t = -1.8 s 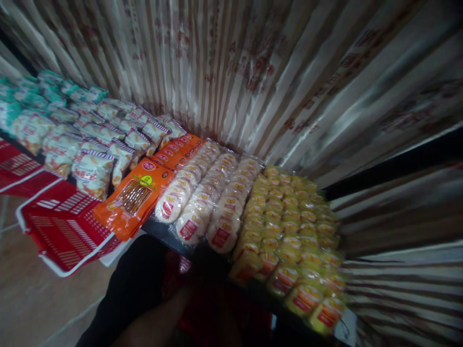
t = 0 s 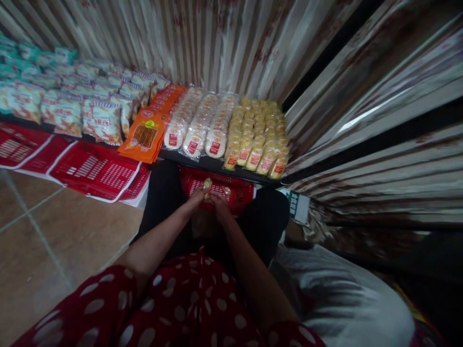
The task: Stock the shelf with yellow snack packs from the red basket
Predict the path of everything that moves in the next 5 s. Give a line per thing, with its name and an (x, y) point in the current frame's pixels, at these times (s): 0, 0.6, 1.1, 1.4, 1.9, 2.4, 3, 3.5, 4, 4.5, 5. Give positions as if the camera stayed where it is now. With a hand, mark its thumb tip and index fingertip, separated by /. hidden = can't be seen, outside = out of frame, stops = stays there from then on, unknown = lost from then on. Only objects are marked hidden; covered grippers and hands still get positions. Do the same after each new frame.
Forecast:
small yellow snack pack: (208, 187) (206, 188) (208, 191) (213, 190) (229, 180) (242, 170) (246, 166) stops
left hand: (209, 188)/(210, 188) (205, 188)/(208, 189) (207, 189)/(207, 192) (211, 191)/(213, 191) (225, 187)/(225, 179) (235, 178)/(236, 168) (237, 174)/(241, 162) (237, 174)/(241, 166) (233, 175)/(239, 167) (230, 175)/(237, 167) (233, 180)/(242, 174)
right hand: (211, 196)/(211, 193) (212, 195)/(212, 192) (212, 196)/(212, 193) (217, 196)/(216, 193) (233, 192)/(232, 186) (243, 184)/(240, 178) (246, 179)/(245, 170) (243, 177)/(244, 167) (243, 178)/(243, 166) (244, 179)/(241, 168) (250, 181)/(251, 169)

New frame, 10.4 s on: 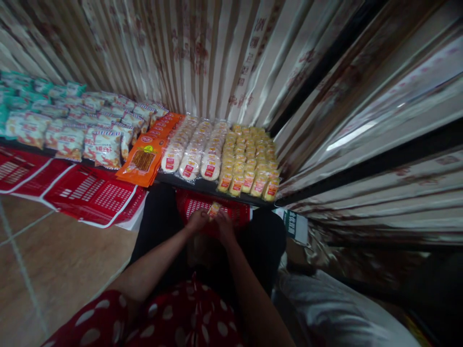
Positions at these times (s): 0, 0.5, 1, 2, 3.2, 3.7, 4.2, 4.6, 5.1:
small yellow snack pack: (214, 209) (215, 212) (218, 211) (246, 206) (252, 191) (250, 191) stops
left hand: (205, 215)/(208, 216) (209, 220)/(209, 216) (213, 219)/(214, 215) (236, 212)/(239, 208) (243, 198)/(245, 189) (244, 198)/(245, 189) (243, 200)/(245, 189) (243, 202)/(246, 194) (238, 200)/(245, 186)
right hand: (215, 214)/(215, 207) (215, 218)/(217, 208) (221, 219)/(224, 210) (245, 216)/(250, 209) (252, 200)/(257, 191) (250, 199)/(256, 190) (249, 199)/(252, 192) stops

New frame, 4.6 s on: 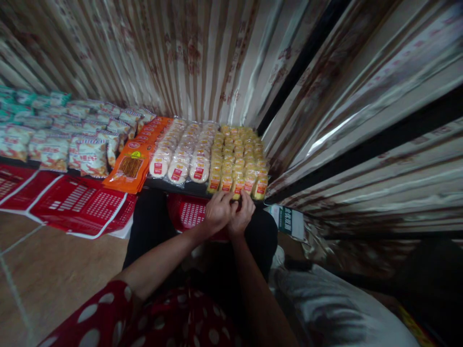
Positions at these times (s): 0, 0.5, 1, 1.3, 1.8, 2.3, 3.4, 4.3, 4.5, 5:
right hand: (239, 203)/(241, 191) (239, 201)/(241, 191) (241, 198)/(245, 188) (236, 193)/(246, 183) (236, 192)/(247, 181) (235, 192)/(246, 181) (244, 193)/(254, 182) (240, 195)/(249, 184) (236, 200)/(243, 187) (239, 183)/(249, 171)

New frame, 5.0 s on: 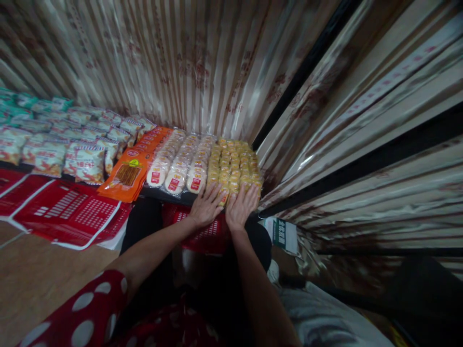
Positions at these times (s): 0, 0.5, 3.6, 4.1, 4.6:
left hand: (221, 208)/(225, 193) (221, 206)/(226, 191) (185, 216)/(193, 209) (178, 200)/(186, 194) (173, 188)/(175, 175)

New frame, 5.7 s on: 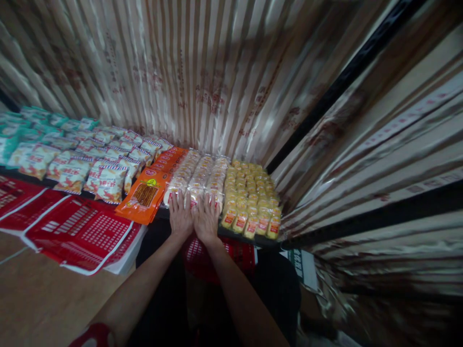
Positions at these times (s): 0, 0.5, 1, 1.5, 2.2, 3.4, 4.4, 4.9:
left hand: (192, 207)/(189, 193) (193, 208)/(191, 194) (199, 212)/(198, 198) (239, 189)/(234, 178) (242, 184)/(237, 175) (239, 227)/(235, 210) (248, 240)/(248, 222) (249, 237)/(249, 221)

